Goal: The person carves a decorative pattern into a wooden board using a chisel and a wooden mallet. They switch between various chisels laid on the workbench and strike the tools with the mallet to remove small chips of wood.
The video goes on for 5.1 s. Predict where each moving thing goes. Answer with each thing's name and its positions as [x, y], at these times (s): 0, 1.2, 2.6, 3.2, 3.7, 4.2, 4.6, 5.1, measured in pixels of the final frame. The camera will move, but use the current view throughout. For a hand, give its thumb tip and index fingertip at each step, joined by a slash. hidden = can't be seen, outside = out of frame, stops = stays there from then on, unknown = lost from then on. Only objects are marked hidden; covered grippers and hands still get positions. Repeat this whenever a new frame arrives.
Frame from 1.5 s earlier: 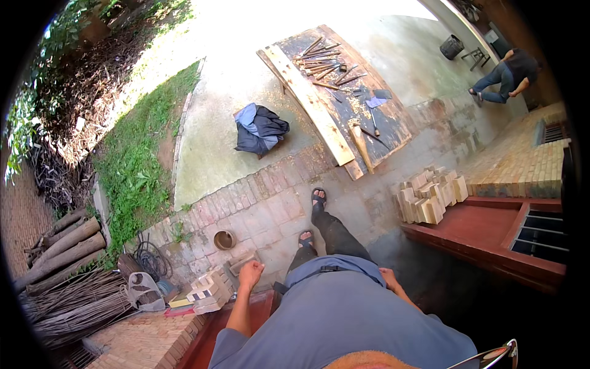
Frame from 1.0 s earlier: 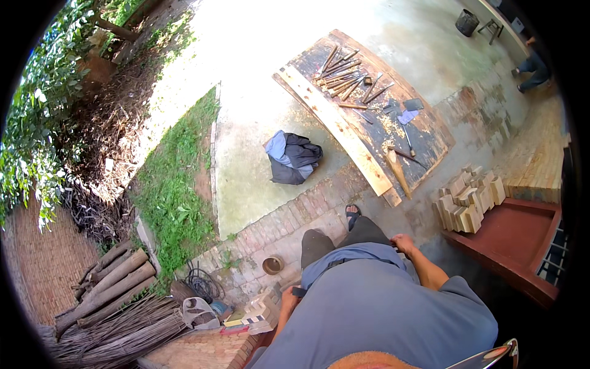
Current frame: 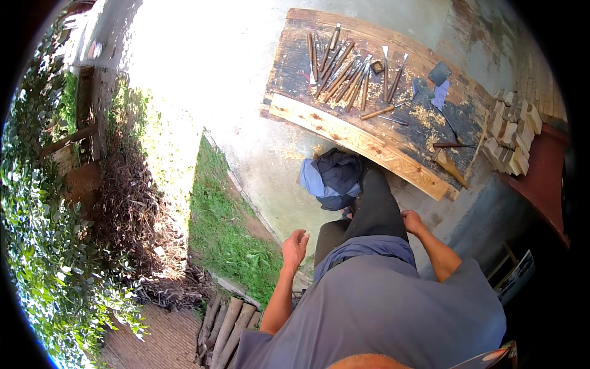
carved wooden board: [364, 145] [370, 161] [378, 148] [372, 142] [366, 137] stops
narrow chisel with long brown wooden handle: [381, 111] [381, 111] [381, 111] [381, 111] [384, 109] [402, 104] [403, 77] [396, 72]
left hand: [307, 235]/[304, 231] [323, 141]/[335, 122] [331, 139]/[344, 118] stops
right hand: [401, 219]/[401, 220] [335, 200]/[335, 203] [338, 206]/[334, 207] [388, 132]/[390, 131] [381, 109]/[384, 109] [395, 101]/[401, 101] [404, 73]/[404, 74] [391, 69]/[394, 70]

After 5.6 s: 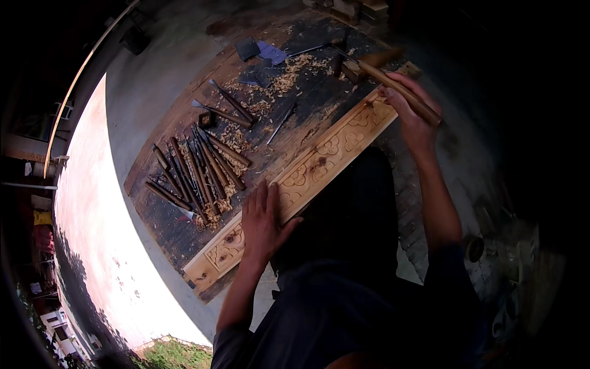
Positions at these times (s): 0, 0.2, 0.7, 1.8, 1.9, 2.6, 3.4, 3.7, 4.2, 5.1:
carved wooden board: [309, 173] [315, 168] [308, 184] [288, 225] [285, 225] [272, 237] [267, 240] [261, 240] [267, 238] [260, 239]
narrow chisel with long brown wooden handle: [392, 85] [428, 123] [425, 154] [379, 150] [376, 150] [339, 184] [325, 174] [325, 166] stops
left hand: [301, 218]/[274, 183] [332, 193]/[305, 153] [309, 213]/[289, 171] [259, 258]/[233, 225] [259, 259]/[231, 227] [266, 258]/[226, 231] [263, 261]/[219, 236] [298, 254]/[284, 236] [279, 252]/[264, 234] [280, 253]/[257, 217]
right hand: [386, 90]/[388, 75] [425, 131]/[430, 118] [424, 158]/[431, 149] [383, 153]/[376, 138] [381, 153]/[374, 138] [344, 179]/[331, 170] [322, 176]/[313, 161] [324, 170]/[315, 155] [327, 165]/[317, 152] [330, 170]/[317, 157]

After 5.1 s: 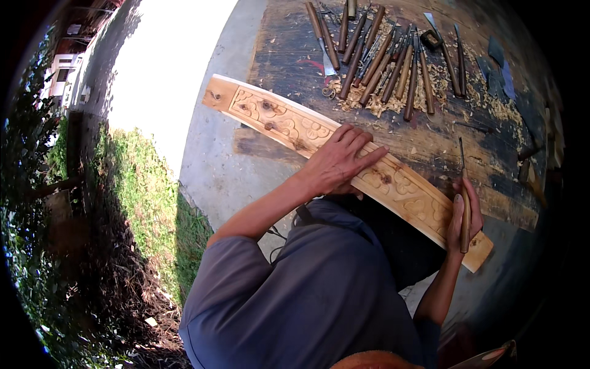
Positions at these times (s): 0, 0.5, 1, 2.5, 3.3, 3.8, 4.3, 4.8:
carved wooden board: [360, 162] [392, 166] [419, 167] [404, 149] stops
narrow chisel with long brown wooden handle: [466, 196] [482, 215] [488, 207] [422, 158] [416, 156] [423, 161] [422, 159] [419, 157]
left hand: [357, 191]/[386, 150] [400, 200]/[428, 155] [446, 206]/[464, 159] [395, 155]/[400, 136] [388, 154]/[396, 142] stops
right hand: [460, 197]/[466, 179] [476, 216]/[484, 199] [487, 204]/[490, 186] [422, 163]/[408, 145] [412, 159]/[398, 141] [420, 164]/[407, 145] [417, 161]/[405, 144] [410, 158]/[402, 139]

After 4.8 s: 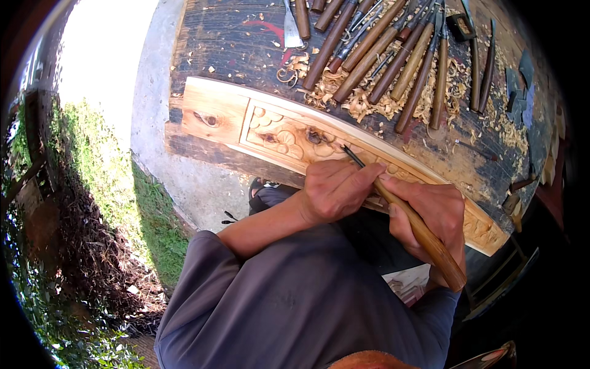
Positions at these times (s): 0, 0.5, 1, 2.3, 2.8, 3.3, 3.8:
narrow chisel with long brown wooden handle: [405, 211] [403, 209] [400, 199] [410, 200] [407, 185] [393, 218] [392, 218]
left hand: [367, 173]/[383, 164] [364, 174]/[379, 162] [362, 171]/[377, 155] [368, 173]/[382, 155] [368, 170]/[385, 154] [357, 185]/[378, 174] [357, 179]/[372, 170]
right hand: [392, 204]/[388, 180] [394, 206]/[384, 181] [394, 199]/[384, 176] [401, 197]/[390, 175] [405, 193]/[393, 169] [388, 221]/[386, 191] [384, 208]/[381, 186]

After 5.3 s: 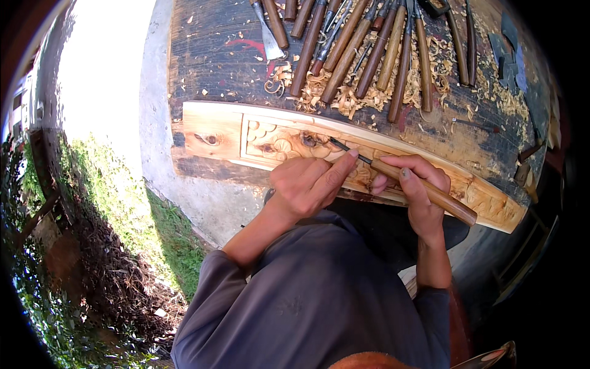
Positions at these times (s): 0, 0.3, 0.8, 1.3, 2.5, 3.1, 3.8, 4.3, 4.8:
carved wooden board: [373, 166] [376, 168] [405, 178] [434, 187] stops
narrow chisel with long brown wooden handle: [403, 178] [421, 191] [421, 232] [398, 251] [391, 249] [390, 247] [392, 250] [390, 248] [390, 240]
left hand: [344, 167]/[354, 151] [325, 178]/[312, 138] [335, 186]/[321, 120] [375, 208]/[400, 199] [382, 208]/[395, 201] [375, 210]/[400, 200] [379, 207]/[401, 196] [379, 208]/[398, 198] [374, 203]/[402, 194]
right hand: [402, 170]/[383, 162] [428, 193]/[412, 165] [409, 230]/[419, 208] [390, 243]/[410, 225] [385, 233]/[401, 218] [382, 236]/[399, 223] [384, 233]/[405, 218] [385, 227]/[402, 217] [381, 231]/[400, 220]

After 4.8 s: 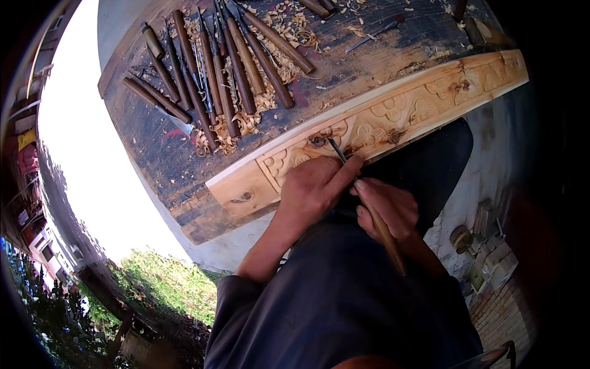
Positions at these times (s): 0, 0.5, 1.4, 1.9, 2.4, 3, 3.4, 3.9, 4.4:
narrow chisel with long brown wooden handle: [369, 205] [383, 203] [385, 201] [377, 196] [363, 219] [362, 218] [353, 218] [346, 216] [409, 189]
left hand: [341, 181]/[356, 156] [355, 182]/[366, 157] [353, 178]/[364, 152] [355, 182]/[364, 155] [339, 190]/[352, 168] [335, 183]/[349, 161] [332, 183]/[346, 165] [330, 183]/[345, 165] [331, 184]/[343, 169]
right hand: [359, 201]/[360, 182] [373, 200]/[370, 178] [370, 192]/[364, 169] [365, 206]/[370, 177] [352, 215]/[358, 185] [344, 205]/[354, 178] [341, 207]/[347, 181] [340, 208]/[344, 182] [401, 191]/[404, 164]

